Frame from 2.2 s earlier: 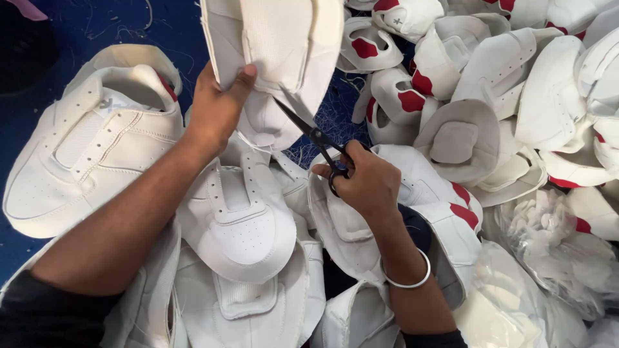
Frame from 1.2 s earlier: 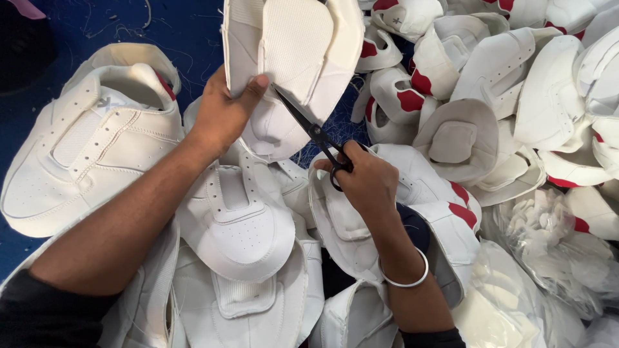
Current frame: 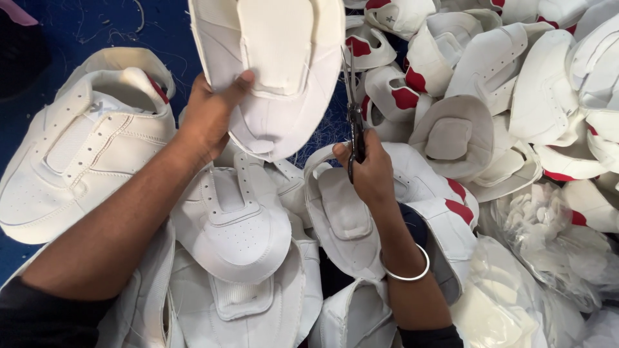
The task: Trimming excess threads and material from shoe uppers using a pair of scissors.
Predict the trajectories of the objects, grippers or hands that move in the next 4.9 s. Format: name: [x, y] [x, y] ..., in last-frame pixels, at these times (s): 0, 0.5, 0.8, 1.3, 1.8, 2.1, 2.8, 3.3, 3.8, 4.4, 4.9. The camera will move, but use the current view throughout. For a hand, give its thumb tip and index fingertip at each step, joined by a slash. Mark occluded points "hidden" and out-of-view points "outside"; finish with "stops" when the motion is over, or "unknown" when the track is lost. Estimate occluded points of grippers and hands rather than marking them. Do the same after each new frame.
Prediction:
black-handled scissors: [353, 116] [383, 104] [403, 111] [419, 115] [494, 106] [600, 150] [357, 130] [373, 147] [378, 133] [373, 138] [392, 126]
white shoe upper with red heel patch: [269, 70] [275, 69] [305, 143] [308, 125] [395, 104] hidden hidden hidden hidden hidden hidden
white shoe upper with red heel patch: hidden hidden [248, 21] [248, 21] [248, 21] [248, 21] [248, 21] [248, 21] [248, 21] [266, 36] [346, 40]
white shoe upper with red heel patch: hidden hidden [293, 22] [293, 22] [293, 22] [293, 22] [293, 22] [293, 22] [293, 22] [305, 26] [379, 84]
left hand: [253, 76]/[241, 68] [259, 80]/[245, 72] [276, 114]/[277, 89] [256, 79]/[270, 82] [259, 95]/[263, 92] [260, 98]/[261, 92] [265, 107]/[262, 104] [263, 110]/[260, 107] [292, 64]/[282, 51] [272, 75]/[270, 63] [327, 52]/[329, 46]
right hand: [334, 143]/[353, 151] [369, 141]/[359, 151] [409, 140]/[350, 135] [374, 141]/[376, 133] [467, 113]/[468, 107] [572, 108]/[559, 98] [356, 164]/[381, 156] [375, 182]/[392, 175] [374, 161]/[395, 163] [389, 166]/[395, 161] [395, 161]/[404, 156]

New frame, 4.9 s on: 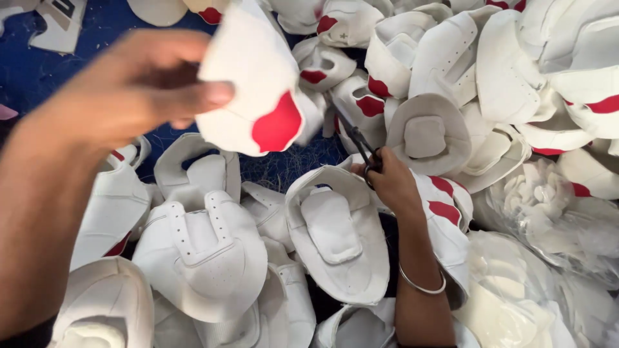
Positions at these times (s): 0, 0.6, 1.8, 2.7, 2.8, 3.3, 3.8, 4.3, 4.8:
black-handled scissors: [357, 137] [360, 86] [371, 128] [397, 150] [400, 153] [383, 111] [347, 138] [313, 171] [273, 161]
white shoe upper with red heel patch: [249, 82] [183, 103] [287, 111] [368, 108] [320, 106] [299, 118] [227, 67] [148, 63] [210, 65]
white shoe upper with red heel patch: [306, 111] [231, 172] [251, 141] [195, 210] [189, 190] [227, 173] [204, 153] stops
white shoe upper with red heel patch: [323, 66] [323, 66] [338, 55] [355, 61] [358, 62] [370, 67] [330, 84] [235, 82] [255, 110]
left hand: [230, 99]/[240, 89] [151, 90]/[171, 73] [184, 113]/[154, 70] [207, 198]/[236, 176] [202, 172]/[225, 154] [221, 144]/[224, 94] [231, 133]/[226, 104] [142, 82]/[138, 59] [212, 119]/[194, 99]
right hand: [366, 172]/[375, 165] [351, 122]/[349, 127] [349, 141]/[357, 145] [372, 146]/[360, 145] [371, 134]/[356, 131] [382, 139]/[365, 144] [340, 150]/[326, 158] [324, 165]/[324, 197] [277, 198]/[298, 203]

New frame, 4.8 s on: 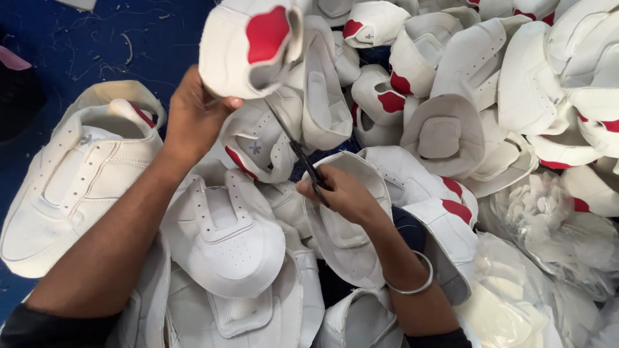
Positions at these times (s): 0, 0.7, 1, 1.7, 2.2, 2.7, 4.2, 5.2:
black-handled scissors: [298, 150] [318, 141] [322, 134] [317, 136] [312, 140] [337, 128] [318, 142] [399, 122]
white shoe upper with red heel patch: [250, 48] [234, 48] [235, 52] [237, 54] [247, 56] [285, 78] [219, 54] [290, 118]
left hand: [243, 102]/[227, 81] [228, 91]/[204, 65] [224, 93]/[199, 69] [223, 94]/[198, 72] [230, 104]/[207, 78] [246, 126]/[236, 97] [159, 54]/[172, 44] [229, 90]/[251, 91]
right hand: [300, 187]/[317, 193] [305, 179]/[337, 180] [312, 176]/[345, 175] [311, 177]/[346, 172] [323, 182]/[339, 180] [331, 166]/[358, 164] [313, 180]/[340, 176] [373, 150]/[361, 153]

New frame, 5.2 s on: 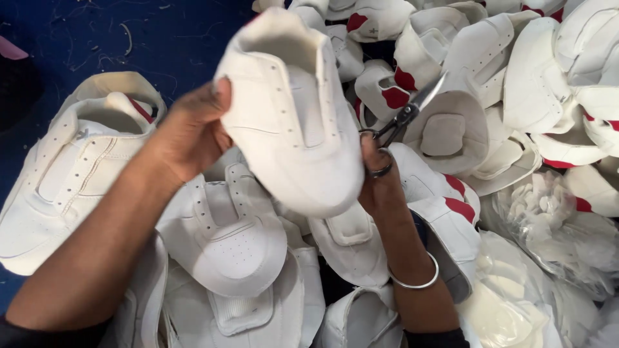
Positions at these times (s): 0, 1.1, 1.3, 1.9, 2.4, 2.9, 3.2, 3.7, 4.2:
black-handled scissors: [404, 116] [312, 137] [309, 144] [303, 143] [307, 145] [302, 151] [300, 149] [300, 148] [303, 144]
white shoe upper with red heel patch: [292, 111] [226, 74] [217, 72] [229, 79] [230, 80] [230, 78] [231, 80] [236, 80] [248, 85]
left hand: [230, 81]/[252, 83] [211, 80]/[224, 64] [200, 72]/[212, 53] [213, 79]/[220, 66] [216, 80]/[221, 66] [216, 79]/[221, 62] [219, 78]/[218, 61] [222, 81]/[223, 65] [237, 94]/[235, 74]
right hand: [378, 144]/[365, 147] [308, 177]/[336, 175] [304, 183]/[336, 176] [307, 177]/[334, 173] [307, 174]/[336, 174] [297, 189]/[334, 179] [300, 183]/[332, 176] [306, 185]/[330, 177] [312, 172]/[335, 171]

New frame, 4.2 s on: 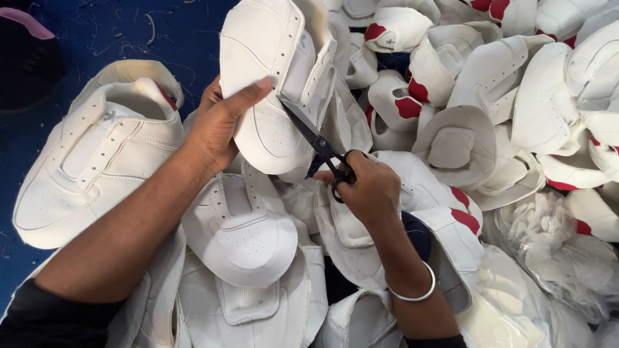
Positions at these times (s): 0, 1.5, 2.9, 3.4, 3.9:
black-handled scissors: [321, 145] [405, 114] [325, 134] [325, 135] [319, 145]
white shoe upper with red heel patch: [277, 82] [325, 96] [255, 62] [262, 64] [262, 64]
left hand: [267, 90]/[264, 71] [289, 111]/[300, 109] [243, 73]/[232, 66] [251, 77]/[238, 70] [258, 82]/[242, 65]
right hand: [327, 173]/[350, 174] [353, 194]/[341, 153] [331, 163]/[348, 164] [328, 163]/[350, 172] [310, 177]/[347, 181]

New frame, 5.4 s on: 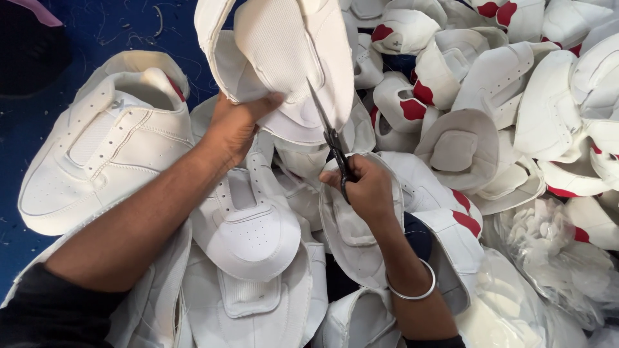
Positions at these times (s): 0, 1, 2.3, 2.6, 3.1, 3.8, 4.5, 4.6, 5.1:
black-handled scissors: [332, 138] [339, 142] [359, 132] [352, 134] [349, 135] [348, 135] [371, 139] [389, 126] [352, 137]
white shoe upper with red heel patch: [278, 64] [291, 78] [298, 81] [291, 86] [290, 82] [291, 87] [295, 85] [315, 90] [269, 95]
left hand: [282, 98]/[262, 72] [287, 94]/[281, 77] [318, 133]/[312, 113] [311, 122]/[303, 100] [310, 124]/[304, 105] [311, 127]/[307, 108] [307, 128]/[307, 107] [314, 146]/[318, 126] [300, 116]/[307, 84]
right hand: [320, 177]/[343, 180] [326, 178]/[341, 178] [336, 170]/[344, 175] [332, 173]/[349, 177] [326, 176]/[351, 173] [323, 175]/[354, 172] [346, 170]/[354, 168] [355, 164]/[357, 146] [333, 163]/[353, 166]

